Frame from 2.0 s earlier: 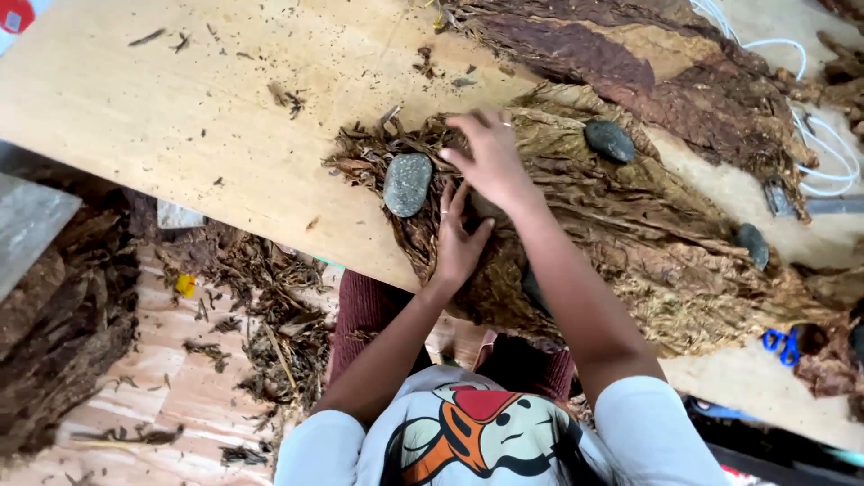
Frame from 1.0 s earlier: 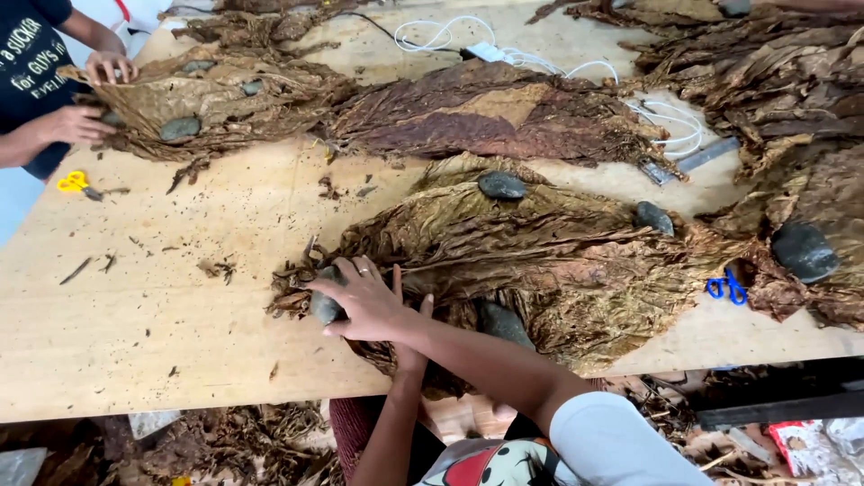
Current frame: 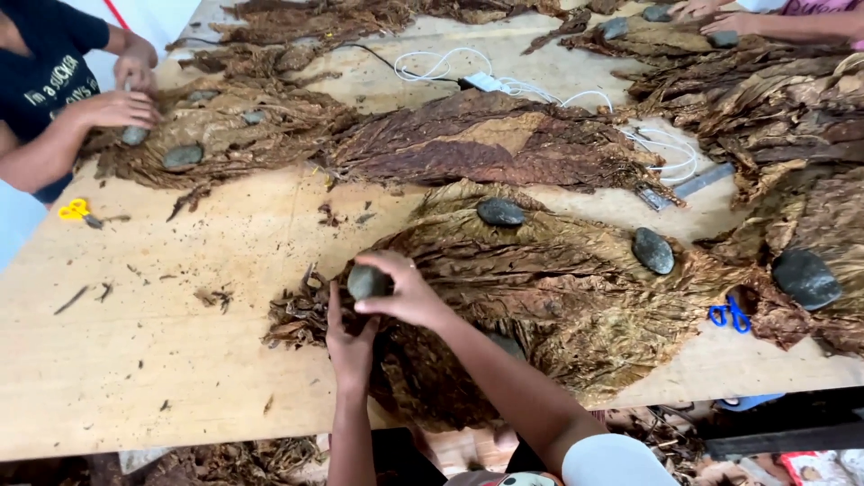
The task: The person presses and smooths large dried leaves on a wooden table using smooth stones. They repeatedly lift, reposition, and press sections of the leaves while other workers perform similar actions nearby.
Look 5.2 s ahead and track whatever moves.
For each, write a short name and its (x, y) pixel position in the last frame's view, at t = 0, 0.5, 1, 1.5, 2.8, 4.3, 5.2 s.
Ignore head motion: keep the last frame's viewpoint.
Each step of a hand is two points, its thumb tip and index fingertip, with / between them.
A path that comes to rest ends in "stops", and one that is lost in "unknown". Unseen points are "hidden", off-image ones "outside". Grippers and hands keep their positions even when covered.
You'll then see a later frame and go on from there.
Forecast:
light speckled stone: (366, 282) (361, 294) (356, 295) (365, 288) (373, 286) (363, 302) (363, 302)
left hand: (372, 315)/(330, 283) (377, 323)/(330, 285) (367, 337)/(336, 303) (372, 283)/(359, 258) (403, 294)/(391, 260) (440, 329)/(450, 309) (444, 343)/(448, 340)
right hand: (357, 313)/(355, 260) (363, 325)/(344, 281) (362, 328)/(341, 286) (375, 317)/(350, 257) (467, 311)/(471, 260) (517, 334)/(516, 320) (531, 317)/(530, 312)

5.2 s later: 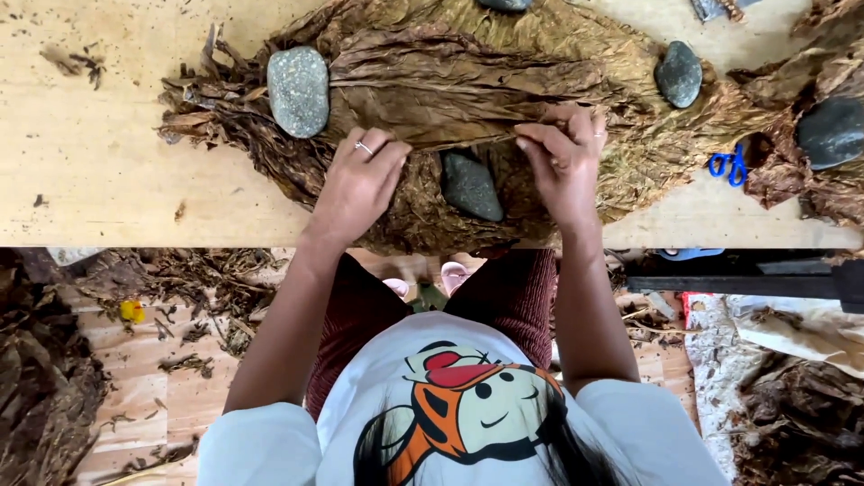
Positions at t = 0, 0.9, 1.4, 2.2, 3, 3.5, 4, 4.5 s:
dark angular stone: (471, 185) (470, 142) (443, 134) (436, 151) (442, 154) (448, 161) stops
dark oval stone: (505, 4) (505, 4) (505, 4) (505, 4) (505, 4) (505, 4) (505, 4) outside
large brown dried leaf: (459, 108) (466, 107) (473, 111) (490, 128) (486, 112) (472, 102) (464, 101) (451, 93)
left hand: (403, 159)/(408, 156) (437, 176)/(439, 169) (430, 200)/(439, 191) (436, 230)/(429, 209) (452, 44)/(444, 29) outside outside outside
right hand: (518, 138)/(518, 131) (473, 153)/(463, 124) (435, 169)/(460, 122) (428, 191)/(460, 137) (437, 197)/(471, 134) (480, 91)/(504, 35) (503, 28)/(514, 29) (506, 13)/(530, 9)

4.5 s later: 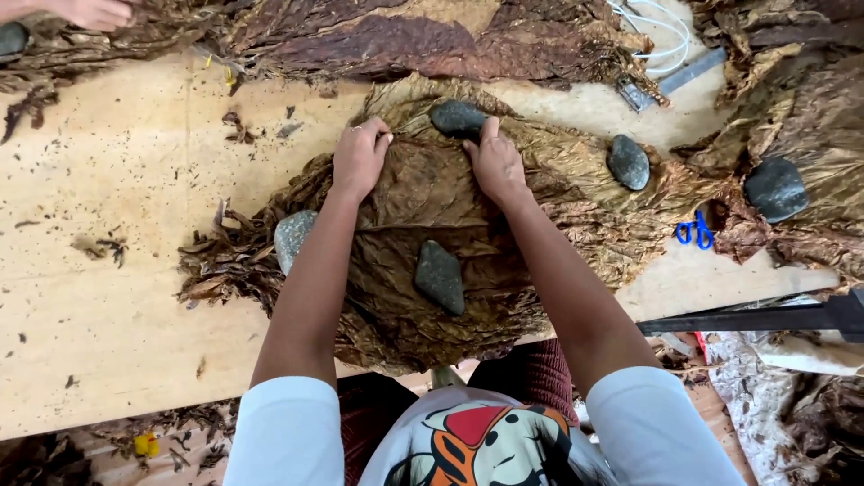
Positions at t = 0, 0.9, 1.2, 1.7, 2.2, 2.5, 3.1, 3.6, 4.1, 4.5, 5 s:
dark oval stone: (458, 119) (447, 115) (445, 107) (441, 151) (449, 158) stops
large brown dried leaf: (429, 223) (429, 223) (428, 225) (429, 224) (463, 238) (462, 230) (483, 230) (468, 213) (455, 227) stops
left hand: (390, 135)/(388, 138) (406, 149)/(395, 147) (408, 151)/(396, 150) (405, 143)/(395, 139) (486, 154)/(491, 144) (519, 178)/(520, 164) (550, 150)/(553, 145) (582, 256)/(603, 223) (591, 301)/(601, 244) (581, 300)/(586, 252) (584, 294)/(585, 258)
right hand: (465, 145)/(484, 138) (447, 129)/(455, 98) (440, 122)/(461, 98) (432, 172)/(458, 142) (547, 169)/(567, 157) (559, 187)/(571, 180) (623, 207)/(631, 202) (624, 211)/(627, 206) (634, 198)/(637, 175) (567, 209)/(564, 176) (567, 205)/(562, 173)

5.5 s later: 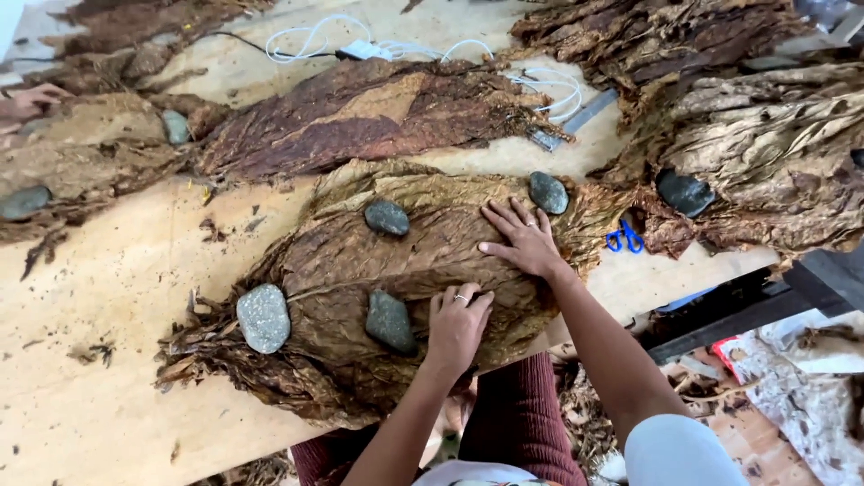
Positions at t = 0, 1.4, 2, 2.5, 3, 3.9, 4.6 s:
dark oval stone: (547, 192) (547, 192) (547, 192) (547, 192) (547, 192) (544, 187) (566, 178)
left hand: (491, 309)/(490, 297) (484, 317)/(486, 303) (475, 310)/(475, 303) (464, 304)/(469, 302) (485, 326)/(491, 318) (530, 297)/(515, 241) (528, 297)/(499, 228)
right hand: (476, 247)/(482, 209) (473, 242)/(475, 210) (473, 240)/(473, 208) (471, 238)/(472, 207) (474, 241)/(482, 208) (524, 197)/(537, 171) (546, 181)/(555, 178)

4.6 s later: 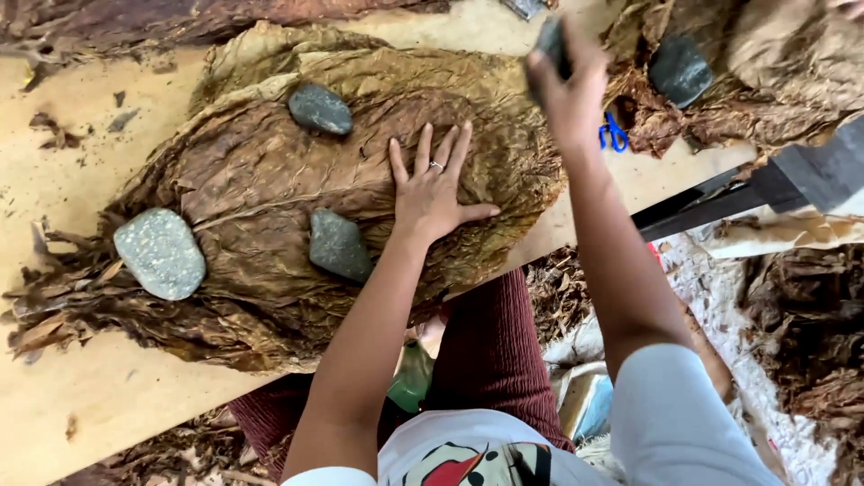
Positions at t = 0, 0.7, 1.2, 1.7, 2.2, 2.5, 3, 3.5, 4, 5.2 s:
dark oval stone: (320, 109) (320, 109) (320, 109) (320, 109) (323, 107) (314, 100) (372, 128) (360, 87) (358, 86) (372, 93)
dark oval stone: (549, 57) (495, 134) (502, 138) stops
left hand: (501, 210)/(468, 125) (486, 242)/(461, 170) (460, 335)/(439, 254) (450, 322)/(446, 257) (281, 114)/(291, 101) (297, 112)/(290, 96) (271, 70)/(273, 63) (281, 84)/(276, 70) (272, 185)/(253, 139) (235, 49)/(229, 30)
right hand: (532, 57)/(545, 54) (483, 138)/(489, 110) (446, 152)/(441, 116) (376, 145)/(376, 107) (337, 124)/(335, 89) (322, 122)/(307, 72) (379, 149)/(350, 102) (355, 111)/(347, 62) (342, 112)/(349, 44) (394, 204)/(401, 143)

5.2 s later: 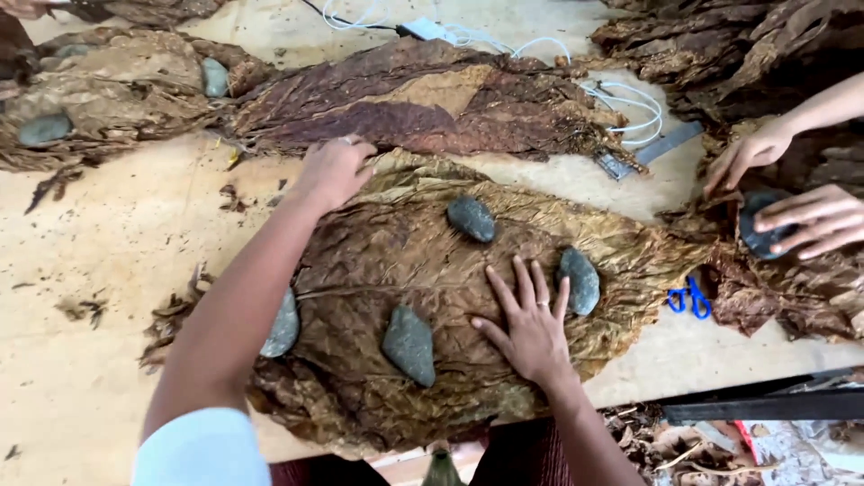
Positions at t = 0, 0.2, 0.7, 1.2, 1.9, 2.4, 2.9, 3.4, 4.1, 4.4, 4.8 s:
reddish-brown leaf with tan underside: (412, 105) (412, 105) (414, 102) outside (516, 209) (469, 219) (543, 207) (509, 294) (479, 312) stops
left hand: (377, 170)/(376, 156) (392, 133)/(404, 107) (391, 122)/(392, 113) (360, 10)/(371, 5) (495, 229)/(498, 234) (407, 175)/(415, 182) (498, 251)/(499, 255) (506, 363)/(510, 356) (423, 366)/(436, 358) (426, 385)/(434, 370) (425, 400)/(430, 390)
right hand: (470, 320)/(488, 269) (473, 317)/(490, 264) (478, 315)/(496, 262) (479, 319)/(496, 267) (532, 239)/(517, 238) (527, 273)/(522, 271) (547, 273)/(538, 290) (673, 350)/(604, 296) (551, 282)/(569, 262) (381, 317)/(365, 305) (377, 300)/(375, 293)

